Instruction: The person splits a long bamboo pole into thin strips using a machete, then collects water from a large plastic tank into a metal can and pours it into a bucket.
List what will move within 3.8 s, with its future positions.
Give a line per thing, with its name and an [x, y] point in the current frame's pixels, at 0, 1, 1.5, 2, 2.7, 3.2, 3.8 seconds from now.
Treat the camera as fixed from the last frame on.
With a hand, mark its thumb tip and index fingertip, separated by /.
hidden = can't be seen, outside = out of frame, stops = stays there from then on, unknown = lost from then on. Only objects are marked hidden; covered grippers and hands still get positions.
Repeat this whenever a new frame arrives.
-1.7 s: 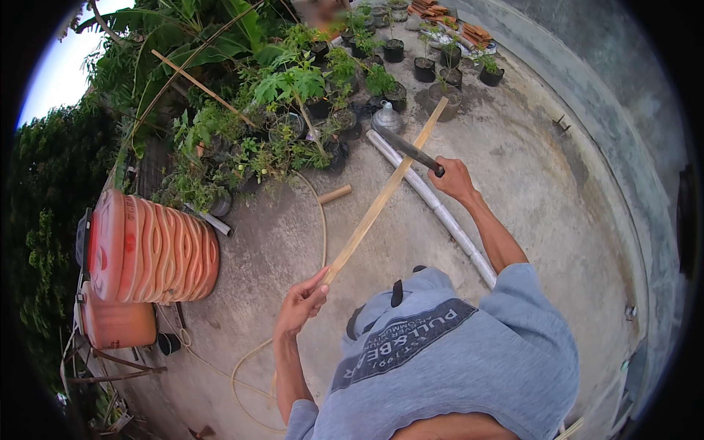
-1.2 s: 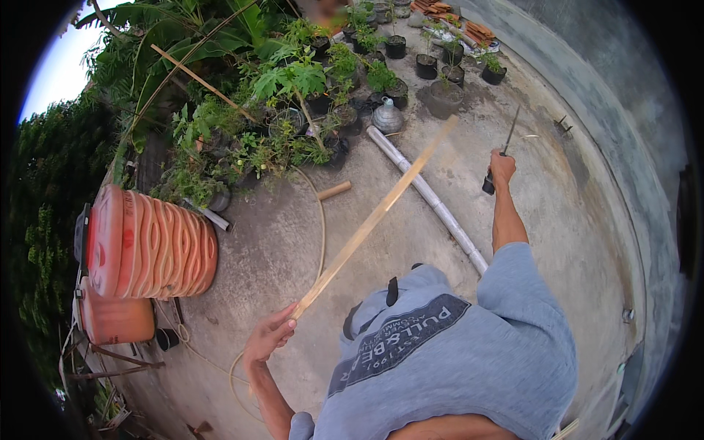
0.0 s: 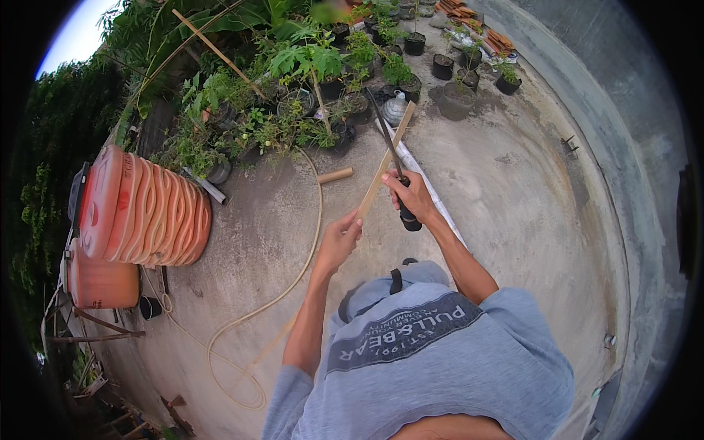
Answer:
long thin bamboo strip: [354, 225] [327, 234] [347, 219] [343, 236] [348, 237] [349, 239] [349, 219]
black-handled machete: [394, 156] [468, 159] [388, 188] [407, 174] [460, 164] [413, 156] [364, 204]
left hand: [363, 223]/[362, 208] [354, 208]/[349, 188] [371, 200]/[368, 186] [368, 216]/[363, 203] [369, 222]/[363, 211] [360, 236]/[361, 226] [363, 214]/[361, 205]
right hand: [384, 179]/[385, 186] [468, 158]/[458, 168] [413, 197]/[420, 200] [429, 185]/[436, 192] [452, 166]/[446, 184] [400, 163]/[401, 174] [392, 215]/[400, 212]

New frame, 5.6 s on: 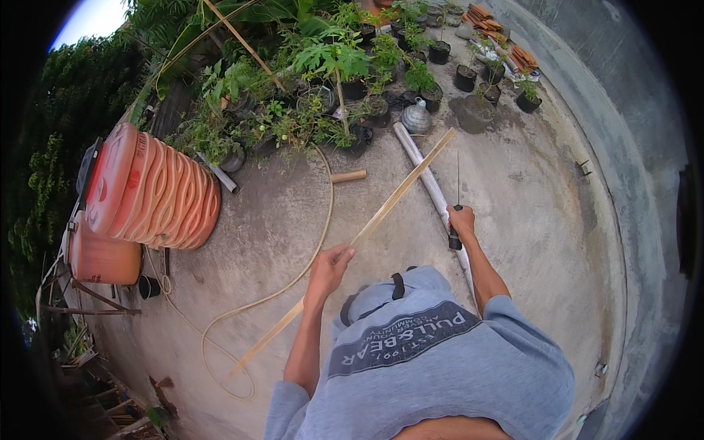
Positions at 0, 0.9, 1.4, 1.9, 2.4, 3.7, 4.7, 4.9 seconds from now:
long thin bamboo strip: [350, 246] [366, 261] [372, 280] [340, 265] [297, 264] [238, 239] [157, 331] [136, 344]
black-handled machete: [459, 198] [397, 209] [406, 229] [407, 218] [345, 211] [280, 179] [259, 187] [246, 196]
left hand: [352, 252]/[347, 247] [519, 350]/[548, 303] [576, 317]/[588, 262] [558, 263]/[569, 246] [497, 236]/[504, 242] [216, 277]/[237, 276] [161, 330]/[171, 330] [137, 341]/[147, 343]
right hand: [446, 207]/[449, 217] [405, 225]/[416, 220] [417, 244]/[427, 237] [405, 232]/[414, 236] [346, 225]/[357, 219] [280, 192]/[291, 193] [251, 195]/[264, 194] [237, 204]/[250, 201]

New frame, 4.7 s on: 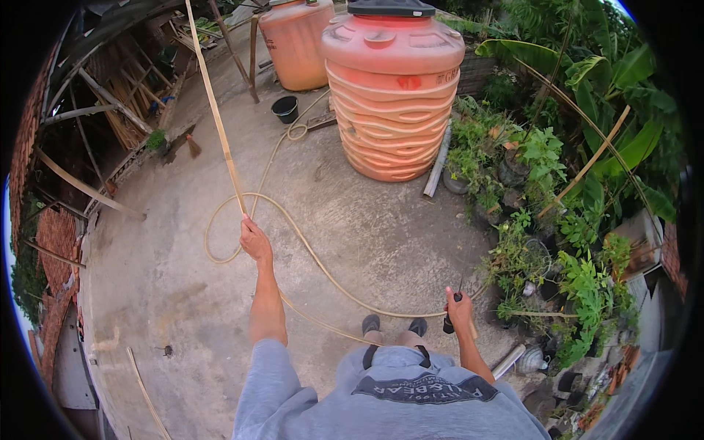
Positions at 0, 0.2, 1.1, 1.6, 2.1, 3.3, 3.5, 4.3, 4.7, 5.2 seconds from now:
long thin bamboo strip: [242, 207] [210, 189] [329, 270] [344, 293] [344, 278] [365, 288] [363, 288] [344, 304] [334, 307] [342, 297]
black-handled machete: [458, 295] [446, 285] [425, 293] [407, 263] [434, 283] [395, 267] [408, 261] [379, 276] [443, 264] [417, 276]
left hand: [247, 217]/[253, 223] [214, 192]/[220, 201] [313, 288]/[308, 305] [327, 307]/[316, 314] [299, 322]/[291, 326] [362, 289]/[359, 303] [351, 297]/[348, 311] [328, 318]/[319, 324] [305, 333]/[299, 337] [298, 337]/[289, 338]
right hand: [448, 289]/[451, 299] [436, 277]/[440, 287] [423, 277]/[419, 294] [396, 272]/[410, 284] [427, 268]/[426, 291] [401, 284]/[412, 291] [407, 275]/[416, 285] [389, 291]/[401, 296] [439, 258]/[440, 273] [404, 273]/[420, 270]

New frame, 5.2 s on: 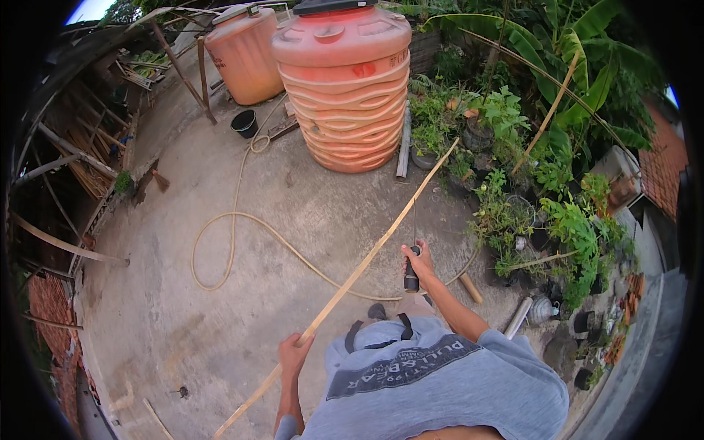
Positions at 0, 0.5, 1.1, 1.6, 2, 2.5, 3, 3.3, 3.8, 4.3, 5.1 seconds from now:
long thin bamboo strip: [347, 286] [319, 264] [311, 255] [278, 217] [281, 195] [293, 185] [293, 185] [293, 185] [293, 185] [293, 185] hidden
black-handled machete: [415, 249] [431, 263] [369, 210] [362, 190] [378, 200] [320, 69] [289, 25] [294, 22] stops
left hand: [312, 337]/[303, 341] [278, 321]/[268, 326] [180, 319]/[182, 336] [168, 253]/[169, 265] [203, 166]/[200, 167] [235, 210]/[238, 212] [241, 172]/[245, 177] [241, 182]/[244, 185] [221, 157]/[224, 159] [219, 145]/[220, 147] [241, 94]/[243, 99]
right hand: [402, 247]/[415, 243] [426, 256]/[427, 261] [372, 191]/[368, 203] [368, 176]/[366, 181] [385, 191]/[384, 197] [314, 87]/[323, 85] [296, 32]/[297, 22] [299, 27]/[300, 24] [305, 31]/[306, 20] [301, 25]/[308, 15] [267, 25]/[271, 25]

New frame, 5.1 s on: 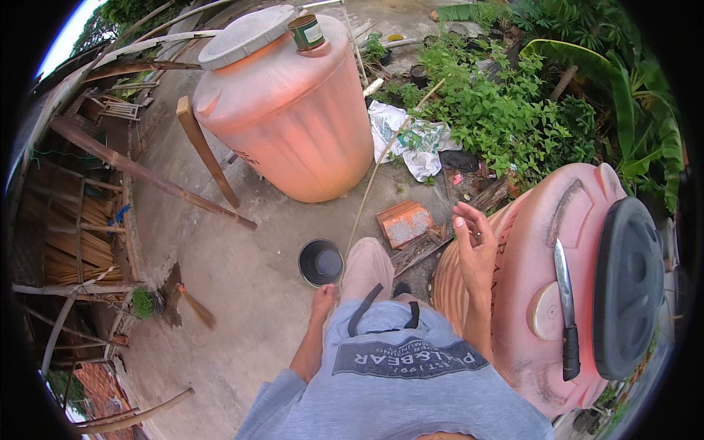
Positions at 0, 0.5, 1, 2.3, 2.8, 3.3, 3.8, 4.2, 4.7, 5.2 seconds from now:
round light gray tank lid: [249, 36] [249, 36] [249, 36] [245, 39] [223, 45] [209, 87] [210, 86] [211, 85] [204, 91] [204, 99]
green metal can: [307, 33] [307, 33] [307, 33] [307, 33] [307, 33] [307, 33] [307, 33] [304, 34] [252, 39] [295, 53]
left hand: [332, 286]/[338, 291] [287, 180]/[294, 185] [188, 77]/[188, 85] [199, 66]/[203, 73] [176, 95]/[182, 98] [173, 126]/[178, 126] [167, 125]/[171, 127] [162, 125]/[168, 127] [159, 133]/[166, 136] [156, 137]/[164, 142]
right hand: [459, 220]/[459, 206] [408, 93]/[407, 95] outside/[315, 2] [277, 9]/[280, 10] [244, 1]/[246, 9] outside/[226, 22] [295, 9]/[297, 13] [313, 35]/[315, 29] [247, 37]/[255, 33] [294, 43]/[300, 44]

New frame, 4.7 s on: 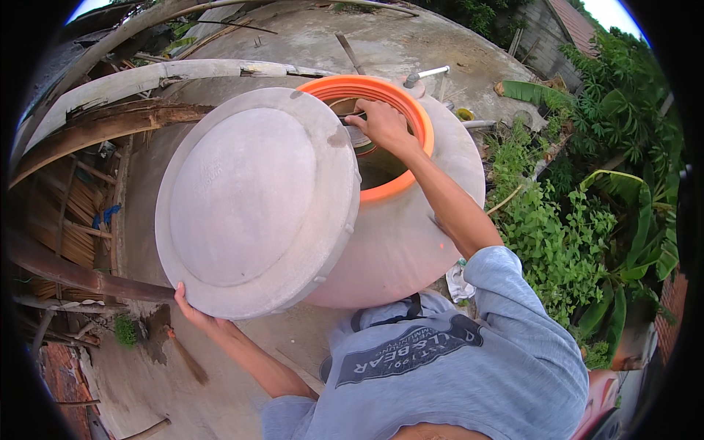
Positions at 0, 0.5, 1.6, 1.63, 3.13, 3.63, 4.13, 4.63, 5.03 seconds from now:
round light gray tank lid: [255, 201] [252, 212] [251, 219] [251, 219] [249, 215] [251, 216] [251, 216] [254, 211] [253, 204]
green metal can: [354, 123] [383, 135] [385, 133] [386, 133] hidden hidden [387, 129] [358, 131] [335, 117]
left hand: [179, 284]/[186, 269] [177, 298]/[186, 283] [175, 295]/[184, 285] [175, 297]/[184, 287] [174, 291]/[184, 283] [174, 292]/[183, 284] [174, 293]/[183, 283] [173, 289]/[184, 277] [173, 284]/[182, 271]
right hand: [350, 121]/[361, 115] [388, 121]/[393, 124] stops

